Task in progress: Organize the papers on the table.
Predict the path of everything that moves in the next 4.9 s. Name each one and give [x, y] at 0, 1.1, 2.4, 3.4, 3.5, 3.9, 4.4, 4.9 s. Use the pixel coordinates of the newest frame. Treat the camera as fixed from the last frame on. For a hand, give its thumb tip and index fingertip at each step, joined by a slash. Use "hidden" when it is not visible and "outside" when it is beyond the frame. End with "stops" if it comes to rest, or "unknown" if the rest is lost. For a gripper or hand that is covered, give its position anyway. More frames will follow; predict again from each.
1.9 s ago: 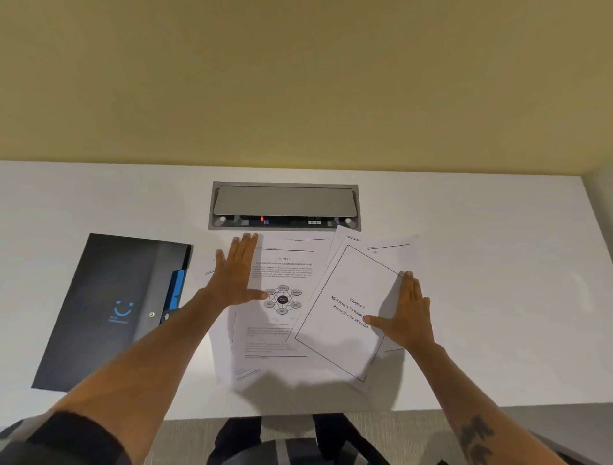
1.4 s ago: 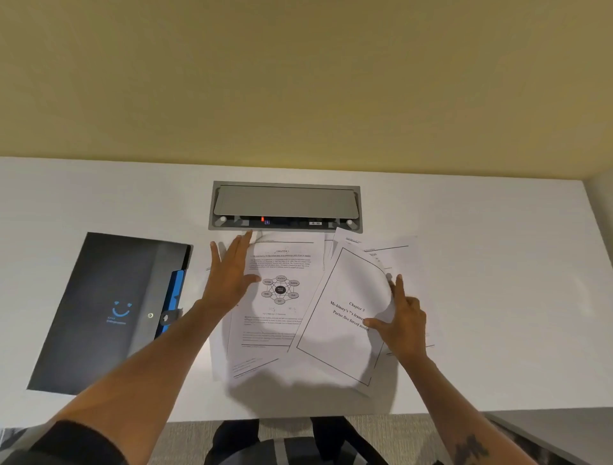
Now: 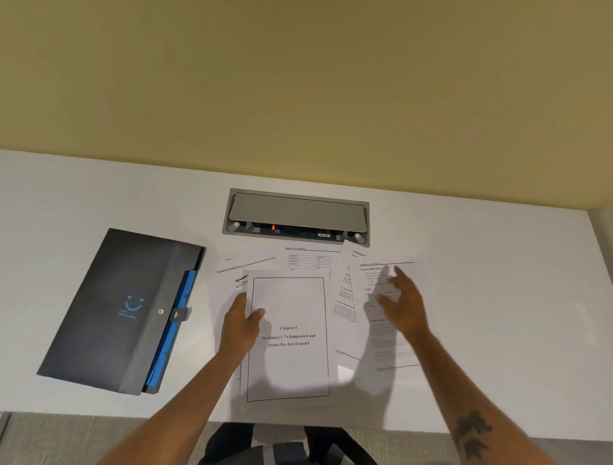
bordered chapter title sheet: [288, 337] [301, 346] [299, 363] [298, 357] [299, 358] [301, 354] [291, 376] [239, 384]
sheet with text and lists: [385, 316] [404, 318] hidden hidden hidden hidden hidden hidden
sheet with text paragraphs: [345, 297] [345, 297] [365, 310] [375, 321] [376, 324] [372, 332] hidden hidden
left hand: [262, 308]/[252, 301] [270, 318]/[262, 302] [266, 331]/[266, 320] [260, 327]/[258, 316] [260, 326]/[258, 315] [262, 319]/[261, 314] [252, 346]/[253, 343] [191, 368]/[190, 359]
right hand: [377, 299]/[397, 270] [424, 320]/[445, 292] [374, 302]/[384, 280] [397, 322]/[422, 299] [405, 319]/[410, 309] [399, 309]/[394, 300] [323, 341]/[310, 334] [280, 293]/[288, 280]

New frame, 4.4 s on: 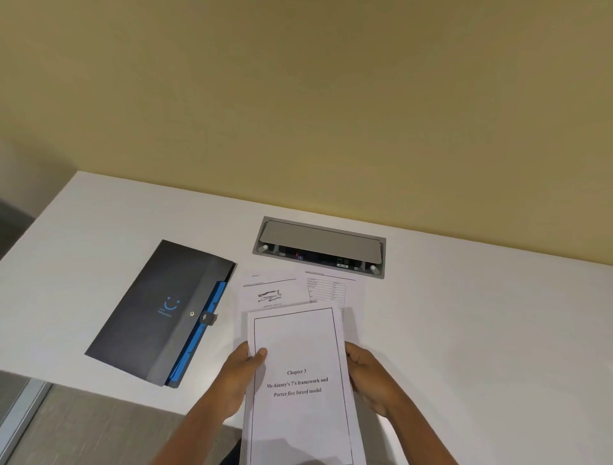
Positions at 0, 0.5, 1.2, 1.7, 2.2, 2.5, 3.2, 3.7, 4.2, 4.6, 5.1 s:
bordered chapter title sheet: [298, 385] [250, 387] [232, 380] [239, 379] [250, 374] [259, 383] [243, 394] [250, 385] [250, 391] [245, 394] [250, 382]
sheet with logo and circular graphic: [265, 297] [265, 297] [266, 306] [278, 313] [295, 340] hidden hidden hidden hidden hidden hidden
sheet with printed table: [332, 291] [332, 291] [332, 291] [332, 291] [332, 291] [332, 291] [323, 318] [320, 324] [312, 339] stops
left hand: [266, 351]/[267, 350] [211, 365]/[211, 357] [189, 362]/[190, 353] [199, 359]/[200, 349] [211, 353]/[214, 344] [223, 357]/[223, 358] [203, 377]/[201, 369] [209, 369]/[208, 360] [205, 374]/[205, 367] [202, 379]/[200, 370] [207, 368]/[208, 361]
right hand: [331, 353]/[319, 347] [296, 306]/[305, 297] [279, 300]/[307, 262] [297, 329]/[299, 322] [308, 343]/[302, 343] [294, 359]/[284, 347] [337, 318]/[358, 273] [345, 333]/[356, 296] [337, 335]/[347, 301] [327, 326]/[350, 276] [334, 337]/[353, 308]

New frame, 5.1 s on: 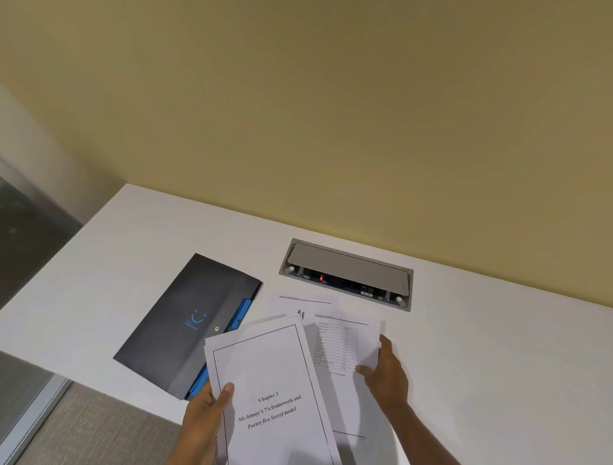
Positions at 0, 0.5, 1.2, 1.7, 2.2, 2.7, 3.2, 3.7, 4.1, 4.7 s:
bordered chapter title sheet: [270, 407] [279, 394] [272, 401] [249, 406] [251, 400] [270, 397] [287, 405] [317, 347] [327, 340] [328, 344]
sheet with printed table: [341, 369] [353, 377] hidden hidden hidden hidden hidden hidden hidden hidden
sheet with dark pictures: [297, 306] [297, 306] [297, 306] [301, 339] [305, 346] [329, 375] hidden hidden hidden hidden
left hand: [230, 386]/[230, 378] [242, 371]/[247, 365] [234, 382]/[235, 377] [210, 389]/[209, 383] [210, 385]/[211, 382] [232, 375]/[236, 367] [249, 374]/[244, 373] [284, 326]/[282, 318] [298, 333]/[289, 313] [293, 343]/[285, 322]
right hand: [357, 368]/[378, 340] [368, 360]/[359, 355] [313, 353]/[303, 364] [313, 345]/[334, 293] [323, 352]/[335, 318] [338, 366]/[331, 356] [321, 384]/[310, 374] [349, 348]/[350, 335] [352, 353]/[366, 334] [353, 358]/[357, 344]

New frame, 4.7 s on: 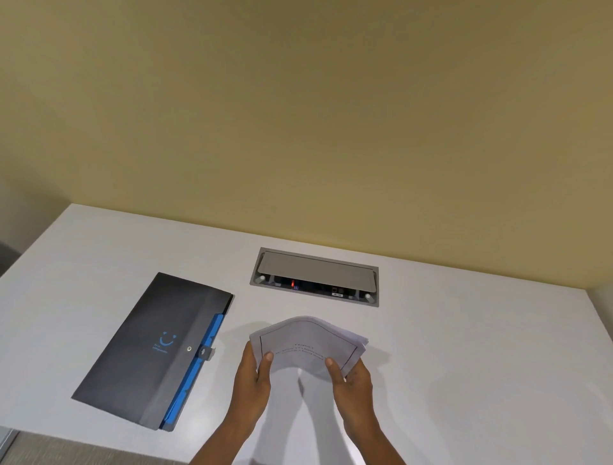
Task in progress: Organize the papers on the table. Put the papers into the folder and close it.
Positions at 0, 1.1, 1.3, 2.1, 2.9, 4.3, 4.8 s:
black and blue smiley folder: [155, 349] [152, 344] [153, 344] [193, 343] [221, 342] [241, 345] [247, 351]
bordered chapter title sheet: [306, 349] [312, 396] [311, 398] [317, 337] [280, 352] [274, 338] hidden
left hand: [270, 353]/[261, 332] [193, 382]/[171, 355] [187, 377]/[172, 346] [202, 359]/[208, 322] [236, 351]/[238, 319] [271, 353]/[267, 329] [282, 383]/[277, 347]
right hand: [330, 359]/[333, 344] [336, 402]/[336, 391] [336, 405]/[336, 392] [344, 347]/[348, 333] [307, 353]/[308, 347] [276, 341]/[279, 344] [311, 365]/[308, 363]

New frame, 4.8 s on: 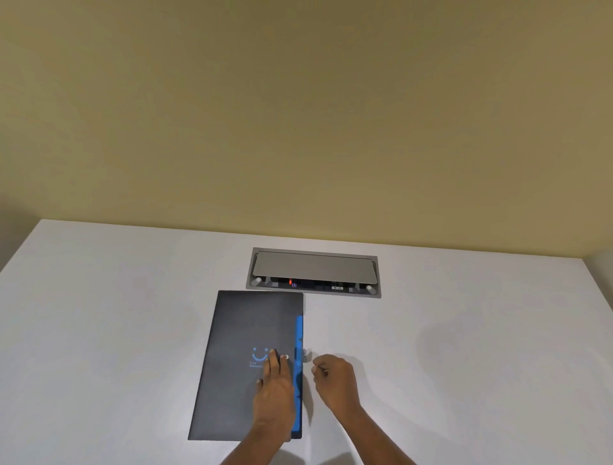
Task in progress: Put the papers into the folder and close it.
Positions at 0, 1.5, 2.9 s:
black and blue smiley folder: [251, 362] [255, 361] [194, 289]
left hand: [290, 388]/[281, 352] [212, 379]/[208, 355] [148, 317]/[152, 320]
right hand: [319, 367]/[315, 366] [292, 365]/[304, 350] [217, 307]/[238, 290]

